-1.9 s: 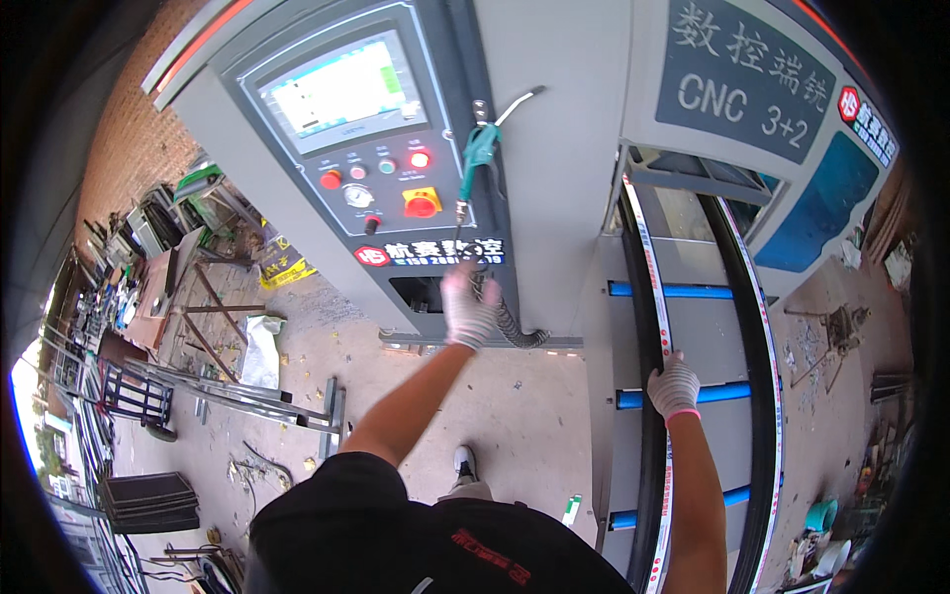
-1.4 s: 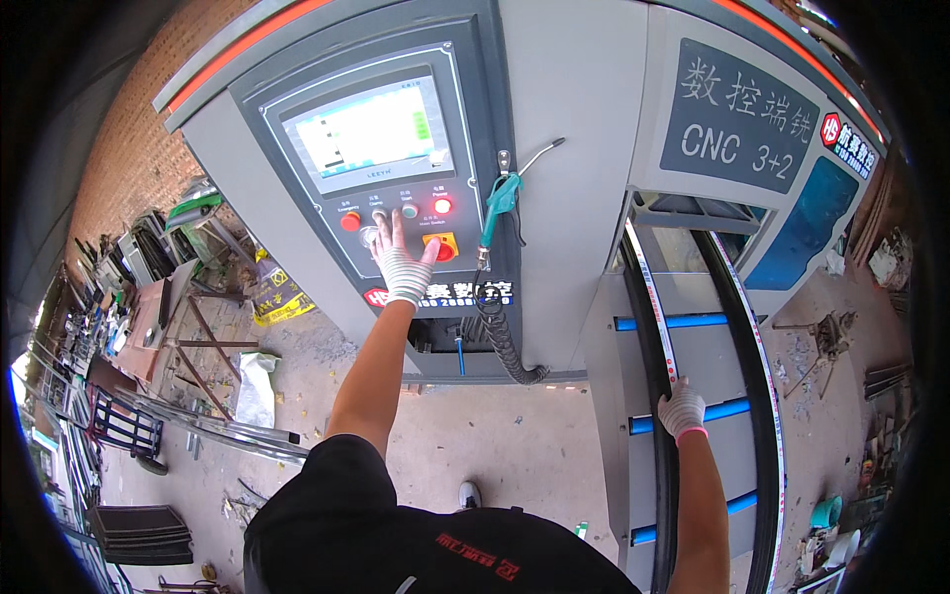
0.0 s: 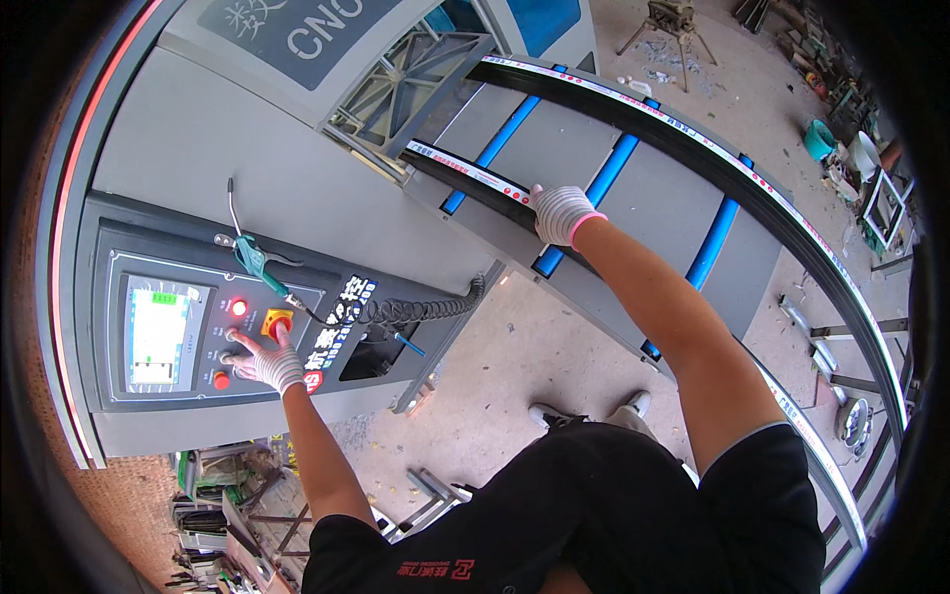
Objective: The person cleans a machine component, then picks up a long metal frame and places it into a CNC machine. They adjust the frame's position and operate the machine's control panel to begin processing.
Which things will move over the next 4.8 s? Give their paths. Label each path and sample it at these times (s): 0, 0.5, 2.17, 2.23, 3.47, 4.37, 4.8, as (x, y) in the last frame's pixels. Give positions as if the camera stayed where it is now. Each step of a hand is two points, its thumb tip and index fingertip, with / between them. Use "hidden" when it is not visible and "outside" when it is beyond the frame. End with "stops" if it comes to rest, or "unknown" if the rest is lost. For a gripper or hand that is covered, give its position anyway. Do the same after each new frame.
long black metal profile with white printed tape: (653, 297) (647, 269) (720, 347) (721, 350) outside stops
left hand: (276, 327)/(228, 328) (279, 332)/(234, 326) (535, 470)/(533, 466) (546, 472)/(544, 467) (593, 486)/(586, 488) (601, 493)/(596, 496) (589, 482)/(585, 485)
right hand: (546, 222)/(542, 192) (547, 216)/(544, 189) (679, 318)/(685, 294) (677, 319)/(679, 294) unknown

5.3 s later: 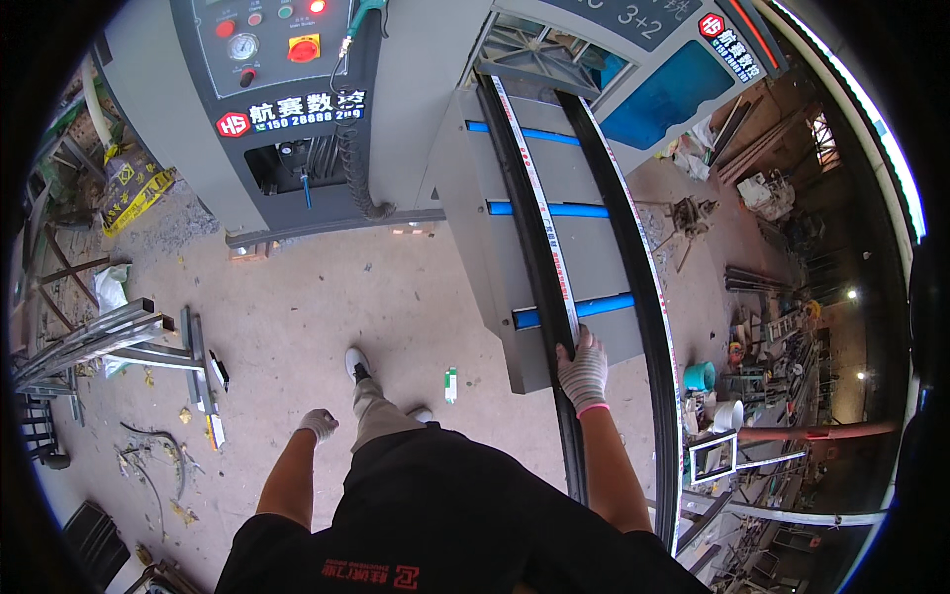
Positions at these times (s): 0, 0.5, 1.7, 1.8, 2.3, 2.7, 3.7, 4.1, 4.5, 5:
long black metal profile with white printed tape: (572, 401) (572, 403) (574, 407) (574, 406) (577, 411) (581, 412) (588, 415) (593, 416) (607, 420) (621, 423)

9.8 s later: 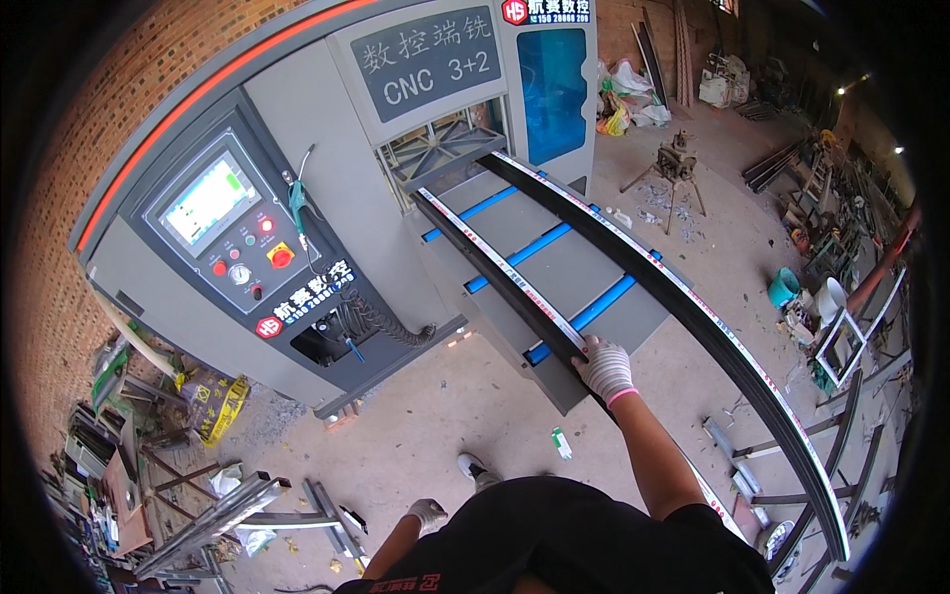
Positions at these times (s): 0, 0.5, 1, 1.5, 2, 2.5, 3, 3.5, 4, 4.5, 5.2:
long black metal profile with white printed tape: (600, 394) (599, 394) (601, 393) (599, 392) (599, 391) (598, 391) (599, 390) (598, 387) (601, 384) (599, 378) (603, 368)
left hand: (449, 516)/(442, 515) (447, 514)/(442, 513) (446, 509)/(440, 511) (442, 503)/(436, 510) (443, 502)/(438, 507) (447, 509)/(439, 511) (446, 515)/(443, 512) (442, 508)/(445, 509) (438, 514)/(441, 514) (444, 538)/(447, 532) (438, 539)/(435, 537)

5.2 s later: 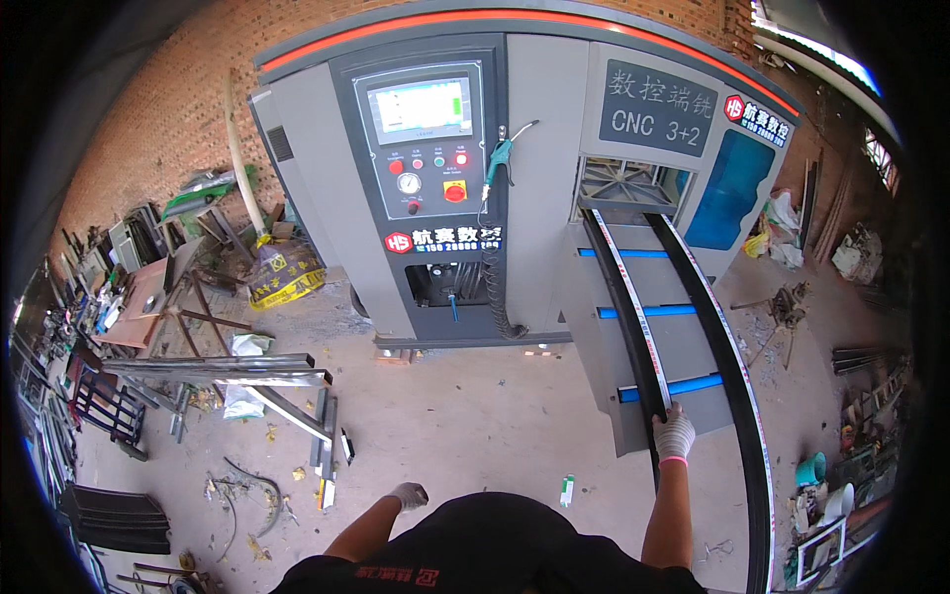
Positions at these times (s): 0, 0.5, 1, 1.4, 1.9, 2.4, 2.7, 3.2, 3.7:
long black metal profile with white printed tape: (662, 438) (673, 446) (679, 432) (669, 406) (661, 389) stops
left hand: (427, 506)/(424, 503) (411, 533)/(408, 530) (419, 512)/(414, 512) (406, 534)/(401, 533) (420, 518)/(417, 514) (417, 528)/(412, 525) stops
right hand: (656, 419)/(675, 408) (668, 452)/(688, 447) (674, 446)/(697, 442) (670, 444)/(690, 440) (670, 440)/(691, 427) (673, 439)/(690, 440) stops

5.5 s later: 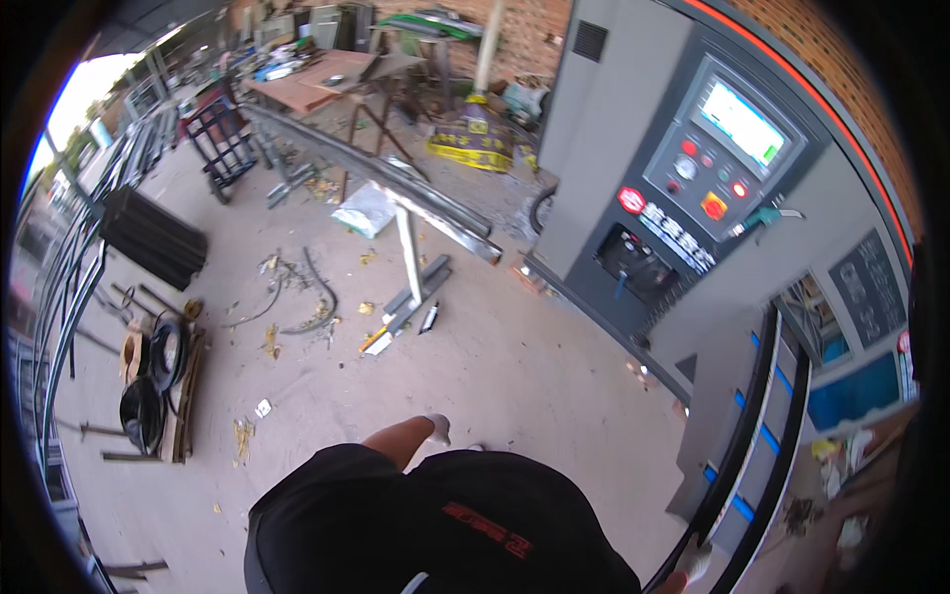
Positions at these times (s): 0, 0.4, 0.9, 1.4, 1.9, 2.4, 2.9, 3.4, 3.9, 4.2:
long black metal profile with white printed tape: (705, 520) (698, 532) (696, 535) (695, 535) (695, 532) (692, 535) (690, 535) (639, 591) (646, 543) (648, 525)
left hand: (447, 447)/(439, 438) (447, 432)/(434, 432) (439, 431)/(431, 427) (441, 429)/(430, 426) (436, 423)/(431, 418) (441, 416)/(436, 411) (447, 413)/(443, 408) (557, 410)/(561, 403) (694, 460)/(681, 429) (693, 464)/(683, 436)
right hand: (696, 534)/(706, 543) (691, 536)/(700, 549) (692, 535)/(697, 550) (690, 534)/(693, 548) (689, 534)/(691, 545) (690, 534)/(690, 545) (685, 533)/(691, 541) outside outside outside

